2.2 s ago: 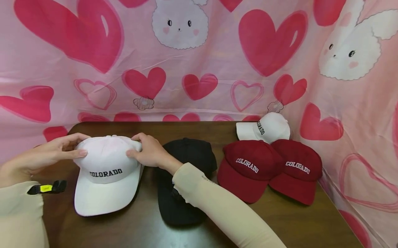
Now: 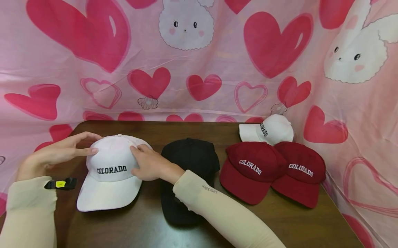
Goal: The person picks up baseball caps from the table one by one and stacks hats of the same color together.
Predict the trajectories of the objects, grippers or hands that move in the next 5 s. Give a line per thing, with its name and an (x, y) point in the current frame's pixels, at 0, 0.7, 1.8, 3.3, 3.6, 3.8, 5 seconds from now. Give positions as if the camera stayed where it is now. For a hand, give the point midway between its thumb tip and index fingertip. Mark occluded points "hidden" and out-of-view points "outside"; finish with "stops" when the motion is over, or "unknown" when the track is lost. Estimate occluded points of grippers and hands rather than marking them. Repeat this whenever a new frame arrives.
white Colorado baseball cap: (113, 171) (113, 171) (115, 161) stops
white Colorado baseball cap: (269, 130) (269, 130) (269, 130) (269, 130) (268, 130) (267, 130) (252, 101)
left hand: (96, 146) (92, 145) (126, 128) (197, 131) (198, 131) (197, 131) (190, 123)
right hand: (127, 159) (129, 155) (232, 114) (292, 123) (286, 126) (283, 127) (276, 92)

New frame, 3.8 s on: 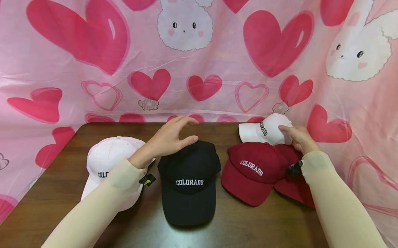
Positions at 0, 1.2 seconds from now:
white Colorado baseball cap: (268, 130) (252, 101)
left hand: (197, 132) (190, 124)
right hand: (284, 126) (276, 92)

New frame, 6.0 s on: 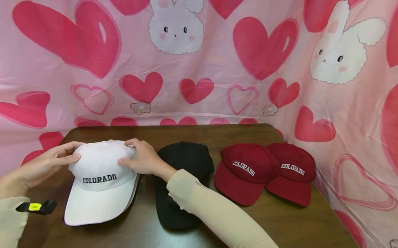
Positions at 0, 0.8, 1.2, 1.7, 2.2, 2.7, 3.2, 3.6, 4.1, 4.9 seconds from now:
left hand: (81, 153) (78, 154) (77, 155) (74, 152) (97, 137) (161, 135) (216, 149) (241, 158) (237, 156) (232, 149)
right hand: (119, 154) (117, 154) (116, 154) (122, 151) (196, 125) (255, 126) (272, 137) (266, 145) (260, 150) (257, 148)

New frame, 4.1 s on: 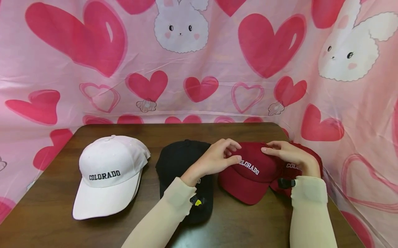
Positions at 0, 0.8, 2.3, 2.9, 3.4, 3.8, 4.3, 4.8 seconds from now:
left hand: (241, 155) (236, 148) (245, 155) (241, 145) (236, 144) (234, 146) stops
right hand: (265, 149) (261, 147) (269, 149) (266, 142) (261, 142) (259, 142) (256, 143) (257, 140)

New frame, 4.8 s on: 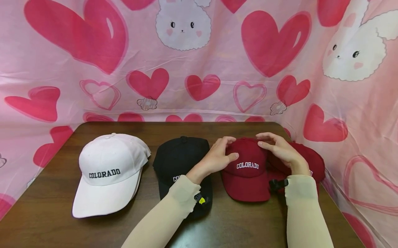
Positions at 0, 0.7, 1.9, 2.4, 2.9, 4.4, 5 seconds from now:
dark red Colorado baseball cap: (291, 170) (291, 170) hidden (297, 167) (303, 156) (254, 170) (250, 176)
left hand: (238, 148) (249, 150) (257, 157) (256, 154) (248, 143) (246, 157) (242, 151)
right hand: (259, 140) (300, 134) unknown

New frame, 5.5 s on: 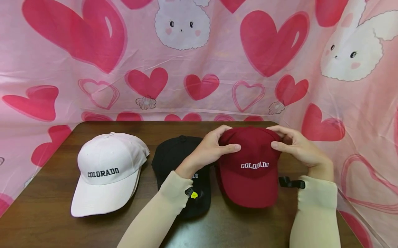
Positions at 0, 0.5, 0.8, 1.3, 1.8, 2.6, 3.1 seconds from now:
left hand: (240, 141) (235, 143) (233, 143) (231, 142) (233, 146) (234, 153) (237, 154)
right hand: (269, 140) (262, 142) (259, 144) (258, 146) (258, 148) (261, 149) (264, 149)

